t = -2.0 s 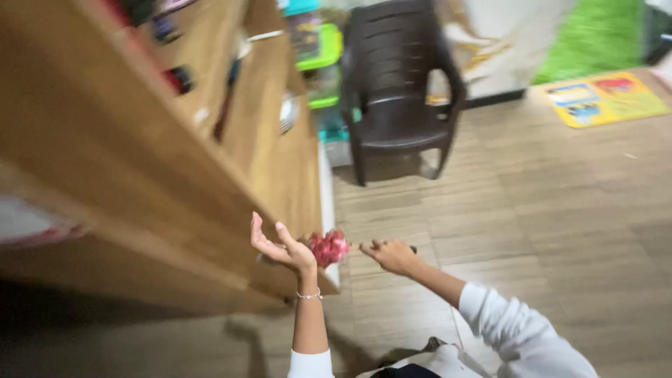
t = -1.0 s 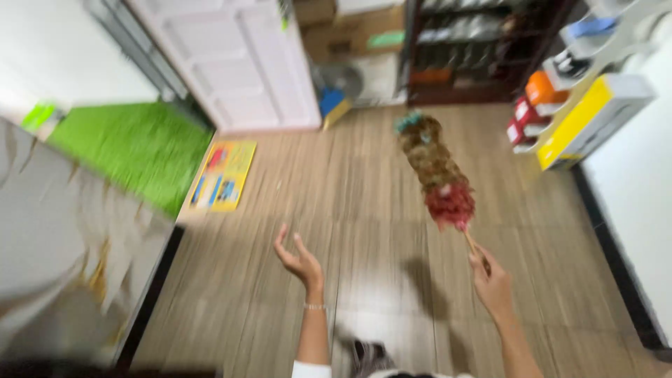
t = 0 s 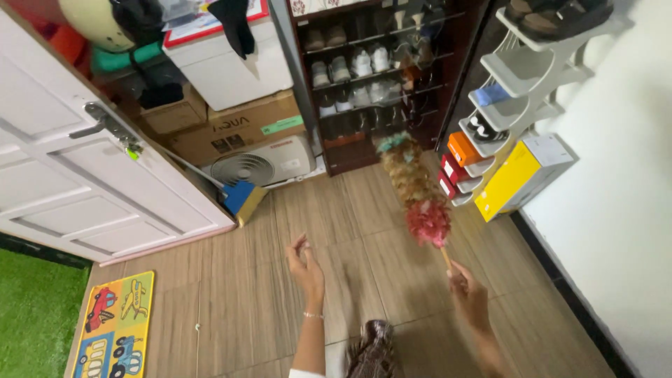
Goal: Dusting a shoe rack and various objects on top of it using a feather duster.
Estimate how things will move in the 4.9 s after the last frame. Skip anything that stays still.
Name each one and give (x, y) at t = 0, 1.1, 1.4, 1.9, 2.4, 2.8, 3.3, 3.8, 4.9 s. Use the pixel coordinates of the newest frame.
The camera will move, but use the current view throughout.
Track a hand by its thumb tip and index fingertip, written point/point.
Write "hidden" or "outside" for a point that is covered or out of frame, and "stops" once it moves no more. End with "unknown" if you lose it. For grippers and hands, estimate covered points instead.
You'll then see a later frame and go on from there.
brown and pink feather duster: (422, 206) (493, 75) (493, 82) (497, 101) (434, 22) outside (323, 4) (302, 16) (331, 12)
left hand: (306, 244)/(303, 236) (422, 88)/(425, 88) (424, 87)/(426, 86) (423, 77)/(426, 76) (392, 63)/(395, 62) (330, 64)/(333, 64) (295, 85)/(296, 84) (269, 96)/(269, 94) (285, 78)/(283, 73)
right hand: (451, 267)/(452, 256) (490, 115)/(490, 114) (497, 109)/(494, 113) (487, 138)/(483, 144) (447, 78)/(449, 70) (395, 39)/(392, 24) (361, 48)/(355, 35) (354, 44)/(345, 33) (383, 17)/(372, 12)

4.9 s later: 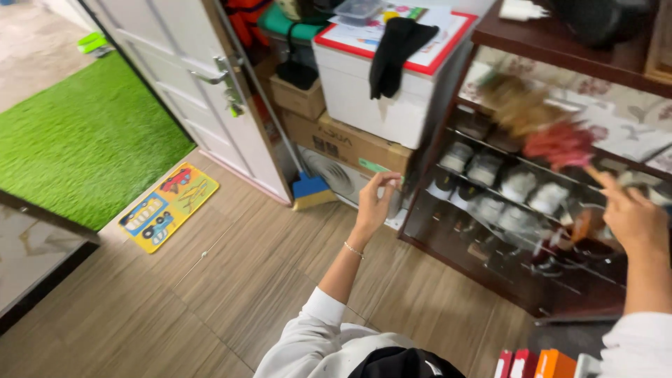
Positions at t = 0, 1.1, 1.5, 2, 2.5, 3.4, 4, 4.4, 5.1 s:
brown and pink feather duster: (546, 133) (640, 179) (617, 226) (536, 179) (530, 165) (588, 217) outside outside outside
left hand: (393, 181)/(396, 174) (395, 188)/(398, 185) (422, 198)/(427, 196) (410, 189)/(412, 187) (428, 194)/(432, 191) (452, 161)/(456, 158) (608, 143)/(624, 122) (595, 139)/(616, 116) (585, 136)/(609, 120)
right hand: (610, 196)/(601, 179) (635, 250)/(644, 239) (552, 269)/(562, 262) (519, 246)/(526, 232) (527, 248)/(530, 235) (579, 293)/(585, 287) outside (624, 319)/(638, 315) (636, 285)/(654, 277)

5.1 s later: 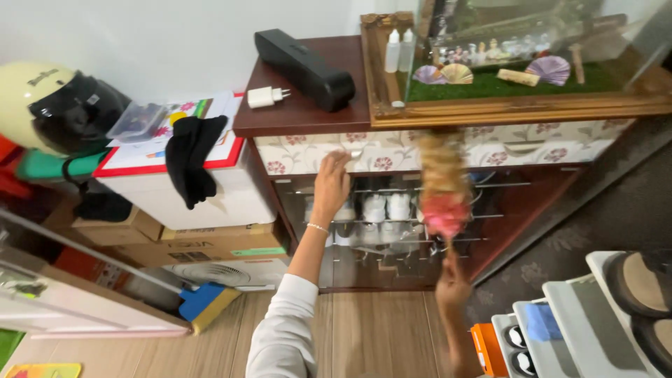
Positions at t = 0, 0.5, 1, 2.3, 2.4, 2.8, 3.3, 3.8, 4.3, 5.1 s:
brown and pink feather duster: (444, 197) (344, 193) (472, 200) (287, 102) (285, 98) (252, 133) (241, 143) (333, 50) (341, 50) (249, 52)
white plug-in charger: (264, 97) (264, 97) (264, 97) (260, 115) (257, 114) (192, 105) (144, 97) (197, 90) (277, 89) (274, 95)
left hand: (345, 173)/(350, 155) (286, 189)/(281, 178) (229, 208)/(223, 198) (249, 99)/(245, 101) (258, 101)/(245, 97) (201, 108)/(173, 102) (154, 100)/(121, 92) (208, 95)/(184, 87) (282, 96)/(264, 70) (282, 98)/(267, 84)
right hand: (444, 259)/(449, 247) (392, 239)/(385, 223) (471, 261)/(474, 250) (355, 146)/(345, 124) (352, 148)/(342, 123) (340, 157)/(320, 141) (335, 163)/(326, 155) (382, 107)/(377, 96) (372, 65)/(372, 66) (330, 87)/(322, 77)

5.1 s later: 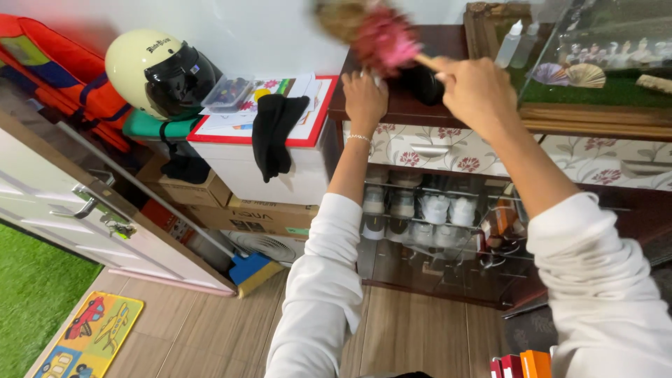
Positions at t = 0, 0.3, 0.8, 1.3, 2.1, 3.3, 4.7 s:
brown and pink feather duster: (376, 34) (374, 55) (464, 33) (478, 143) (420, 155) (518, 206) outside
white plug-in charger: (376, 80) (377, 78) (378, 74) (376, 80) (330, 62) (389, 77) (380, 87)
left hand: (385, 84)/(372, 68) (379, 80)/(364, 71) (386, 79)/(370, 62) (385, 85)/(369, 68) (336, 73)/(319, 59) (406, 80)/(377, 63) (501, 125)/(504, 105)
right hand: (451, 76)/(442, 65) (463, 95)/(451, 90) (468, 69)/(467, 76) (502, 241)/(518, 214) (505, 259)/(503, 226) (523, 304)/(538, 291) (642, 301)/(669, 295)

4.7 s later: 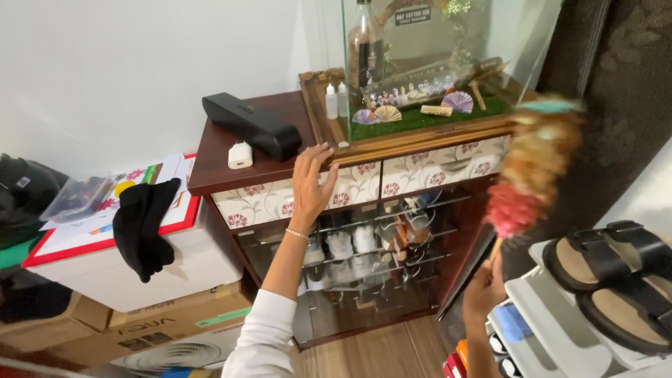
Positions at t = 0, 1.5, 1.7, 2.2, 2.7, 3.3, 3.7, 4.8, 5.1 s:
brown and pink feather duster: (523, 189) (426, 74) (470, 78) (353, 146) (311, 140) (227, 123) (193, 191) (333, 262) (332, 264)
white plug-in charger: (240, 155) (240, 155) (240, 155) (240, 155) (240, 155) (245, 161) (153, 167) (229, 161) (224, 166)
left hand: (336, 165)/(330, 151) (329, 157)/(327, 153) (329, 160)/(329, 155) (323, 170)/(320, 159) (279, 168)/(259, 148) (246, 161)/(227, 151) (158, 171)/(132, 168) (237, 163)/(220, 157) (228, 167)/(197, 152)
right hand: (487, 260)/(498, 248) (454, 158)/(448, 148) (449, 163)/(442, 154) (415, 209)/(411, 192) (389, 208)/(377, 181) (299, 164)/(286, 146) (282, 192)/(255, 177) (383, 235)/(361, 235) (382, 239)/(362, 238)

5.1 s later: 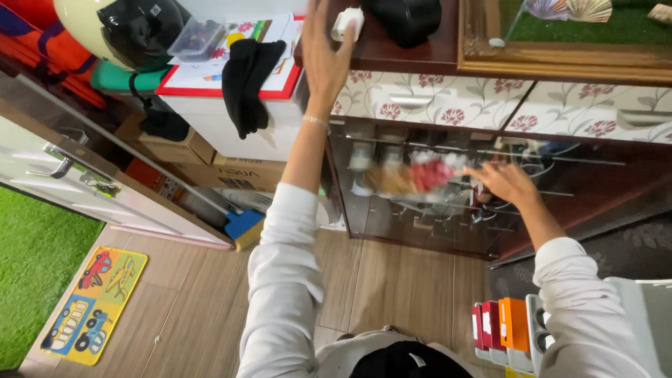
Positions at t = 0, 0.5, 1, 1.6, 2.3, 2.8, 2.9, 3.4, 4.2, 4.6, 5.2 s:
brown and pink feather duster: (418, 176) (429, 150) (517, 158) (569, 177) (521, 204) (535, 171) (523, 171) (367, 169) (393, 159) (474, 163) (415, 129)
left hand: (352, 28)/outside (382, 100)/(376, 84) (418, 103)/(418, 96) (424, 103)/(423, 98) (421, 103)/(419, 100) (420, 108)/(423, 100) (419, 112)/(423, 100) (342, 154)/(346, 144) (316, 171)/(316, 160) (293, 151)/(291, 141) (336, 119)/(335, 106)
right hand: (487, 170)/(463, 162) (478, 178)/(475, 176) (477, 191)/(486, 176) (489, 192)/(491, 188) (477, 189)/(469, 188) (458, 184)/(452, 186) (452, 183)/(445, 186) (382, 233)/(379, 229) (431, 215)/(430, 205) (531, 230)/(528, 216) (513, 166)/(501, 165)

